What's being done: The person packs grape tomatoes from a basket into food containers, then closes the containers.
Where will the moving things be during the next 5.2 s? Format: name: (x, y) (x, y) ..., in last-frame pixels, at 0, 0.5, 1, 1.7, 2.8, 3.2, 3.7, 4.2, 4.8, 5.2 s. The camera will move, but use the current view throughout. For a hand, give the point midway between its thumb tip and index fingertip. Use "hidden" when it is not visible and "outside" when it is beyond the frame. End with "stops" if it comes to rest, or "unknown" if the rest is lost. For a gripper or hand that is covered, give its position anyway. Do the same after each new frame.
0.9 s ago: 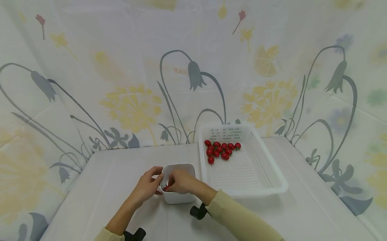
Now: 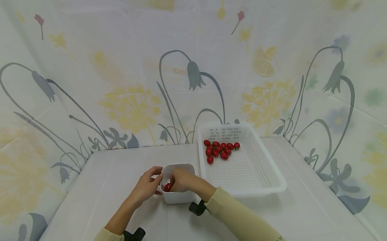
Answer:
right hand: (172, 190) (177, 182) (191, 169) (216, 154) (227, 153) (226, 155) (226, 155) (224, 158) (223, 160) (221, 158)

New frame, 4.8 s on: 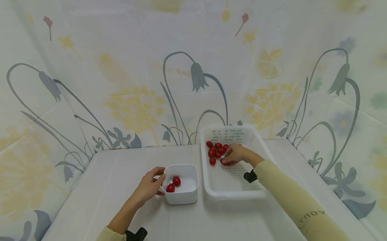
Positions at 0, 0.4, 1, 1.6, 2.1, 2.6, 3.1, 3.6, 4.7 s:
red grape tomato: (224, 161) (224, 160) (223, 159) (222, 161) (221, 162) (215, 164) (206, 167) (196, 172) (176, 178)
right hand: (225, 161) (223, 159) (222, 158) (221, 159) (220, 160) (215, 163) (207, 167) (197, 171) (177, 178)

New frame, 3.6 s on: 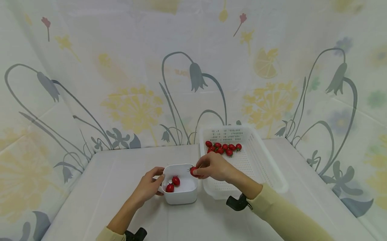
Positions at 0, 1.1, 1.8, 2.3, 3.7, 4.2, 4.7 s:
red grape tomato: (195, 171) (175, 178) (172, 180) (173, 185) (178, 187) stops
right hand: (196, 171) (176, 178) (173, 180) (174, 184) (193, 170) (209, 161) (217, 156)

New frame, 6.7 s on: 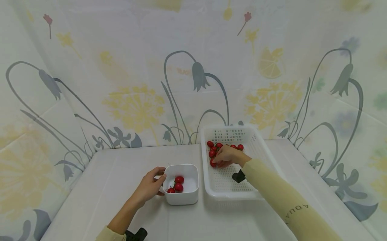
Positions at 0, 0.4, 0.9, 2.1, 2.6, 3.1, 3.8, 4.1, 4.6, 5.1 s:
red grape tomato: (213, 163) (214, 164) (215, 163) (216, 158) (216, 159) (212, 159) (199, 162) (192, 165) (178, 170) (173, 175)
right hand: (215, 162) (213, 163) (214, 162) (216, 157) (216, 157) (213, 158) (200, 162) (193, 164) (179, 169) (175, 174)

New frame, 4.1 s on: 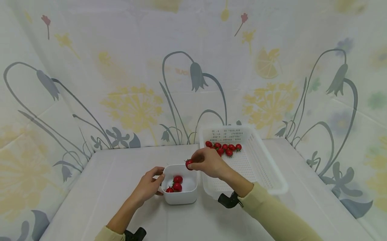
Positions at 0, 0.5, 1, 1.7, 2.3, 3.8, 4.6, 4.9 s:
red grape tomato: (190, 164) (177, 170) (172, 175) (170, 181) stops
right hand: (191, 164) (178, 169) (173, 174) (172, 180) (171, 178) (214, 155) (230, 148) (232, 148)

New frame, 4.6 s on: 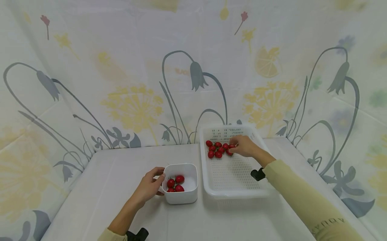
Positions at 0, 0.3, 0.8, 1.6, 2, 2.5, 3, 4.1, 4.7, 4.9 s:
red grape tomato: (230, 152) (230, 152) (230, 152) (229, 153) (227, 155) (225, 155) (222, 156) (217, 158) (211, 158) (208, 158)
right hand: (230, 147) (233, 147) (234, 151) (230, 153) (228, 155) (224, 156) (222, 157) (217, 158) (212, 158) (209, 159)

